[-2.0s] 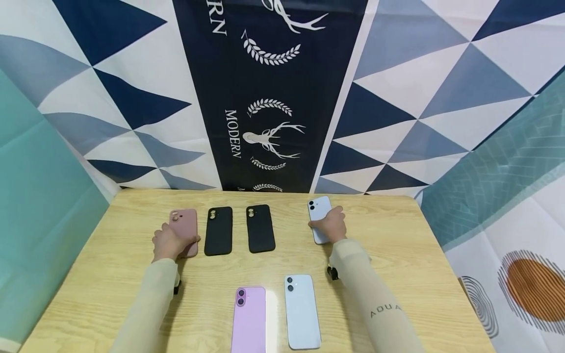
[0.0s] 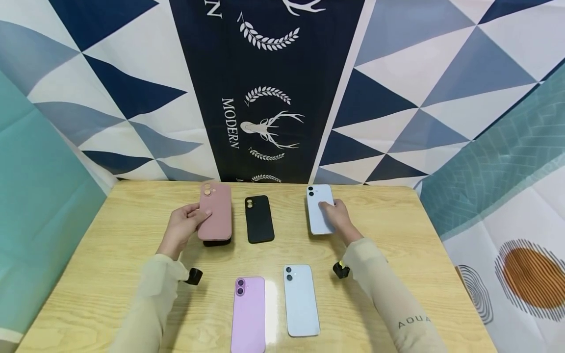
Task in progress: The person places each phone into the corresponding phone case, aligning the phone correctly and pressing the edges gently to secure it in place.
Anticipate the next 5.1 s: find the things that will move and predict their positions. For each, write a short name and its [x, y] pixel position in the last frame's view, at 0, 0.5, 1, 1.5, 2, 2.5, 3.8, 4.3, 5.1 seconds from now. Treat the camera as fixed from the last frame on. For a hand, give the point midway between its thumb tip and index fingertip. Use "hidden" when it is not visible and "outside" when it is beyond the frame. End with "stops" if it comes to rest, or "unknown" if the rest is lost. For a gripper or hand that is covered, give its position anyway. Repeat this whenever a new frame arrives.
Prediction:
pink phone case: [215, 211] [225, 209] [231, 209] [235, 208] [240, 206] [244, 205] [261, 204] [264, 205] [273, 206]
light blue phone: [321, 209] [319, 209] [318, 209] [317, 209] [313, 207] [312, 208] [303, 207] [301, 207] [296, 207]
left hand: [215, 207] [226, 205] [232, 205] [237, 204] [240, 203] [245, 202] [263, 201] [266, 201] [275, 203]
right hand: [335, 202] [334, 202] [333, 202] [331, 202] [329, 201] [327, 201] [317, 199] [314, 200] [309, 200]

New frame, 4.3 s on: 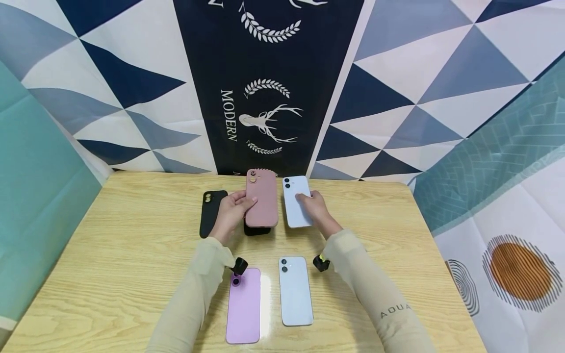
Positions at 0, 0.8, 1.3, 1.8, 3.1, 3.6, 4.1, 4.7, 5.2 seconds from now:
pink phone case: [261, 198] [270, 199] [272, 200] [275, 200] [281, 201] [280, 202] stops
light blue phone: [298, 201] [292, 201] [293, 202] [294, 202] [288, 201] [287, 202] [286, 204] [285, 204] hidden
left hand: [263, 195] [272, 196] [274, 197] [276, 197] [283, 199] stops

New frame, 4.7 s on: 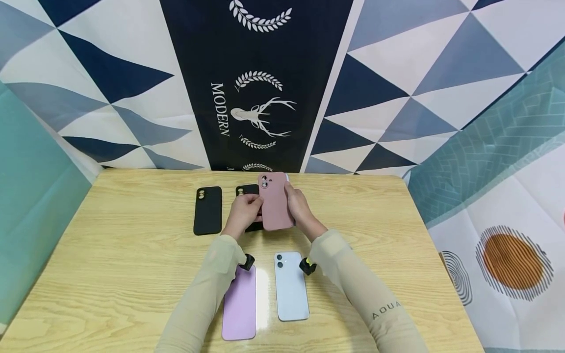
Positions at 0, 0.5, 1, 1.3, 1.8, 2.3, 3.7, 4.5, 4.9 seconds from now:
pink phone case: [276, 201] [277, 201] [277, 201] [277, 202] [278, 202] [279, 202] [284, 217] [285, 220] [280, 215]
right hand: [296, 187] [297, 187] [296, 186] [295, 188] [290, 193] [289, 194] [287, 208] [287, 211] [295, 198]

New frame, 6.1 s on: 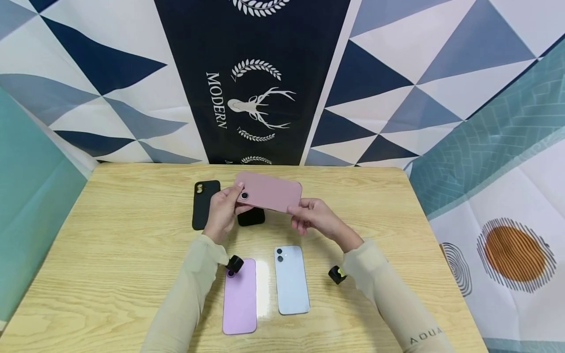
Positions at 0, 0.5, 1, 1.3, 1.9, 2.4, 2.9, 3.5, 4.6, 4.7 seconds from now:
left hand: [255, 186] [253, 184] [253, 185] [252, 186] [254, 185] [257, 188] [257, 191] [258, 185] [276, 194] [275, 194]
right hand: [299, 210] [299, 211] [294, 216] [294, 214] [294, 204] [294, 204] [302, 193] [299, 200] [295, 196] [294, 197]

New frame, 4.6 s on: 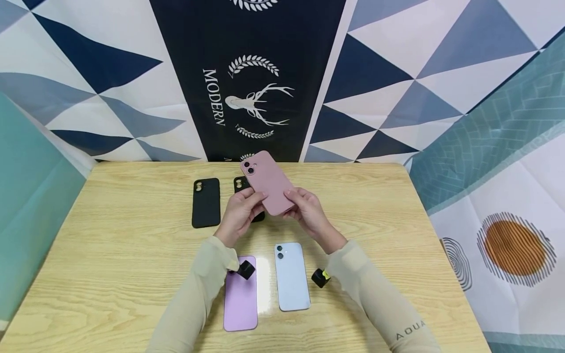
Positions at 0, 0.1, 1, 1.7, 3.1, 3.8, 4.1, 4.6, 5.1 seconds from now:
pink phone case: [268, 182] [269, 183] [273, 198] [273, 193] [273, 177] stops
left hand: [275, 191] [274, 192] [274, 196] [261, 185] stops
right hand: [294, 193] [293, 194] [300, 184] [309, 182] [317, 189] [314, 190] [315, 192] [315, 187] [317, 186]

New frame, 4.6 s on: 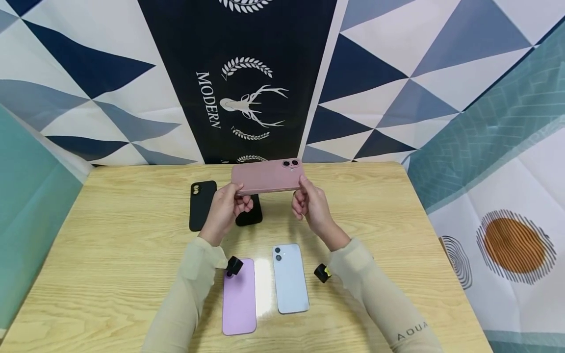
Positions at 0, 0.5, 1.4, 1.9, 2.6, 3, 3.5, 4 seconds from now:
pink phone case: [267, 176] [270, 177] [273, 177] [278, 179] [285, 179] [286, 178] [283, 176] [282, 172]
left hand: [253, 188] [255, 190] [257, 190] [262, 192] [269, 192] [270, 196] [270, 191] [274, 197]
right hand: [311, 188] [313, 187] [298, 194] [284, 197] [285, 198] [288, 197] [279, 196] [288, 196]

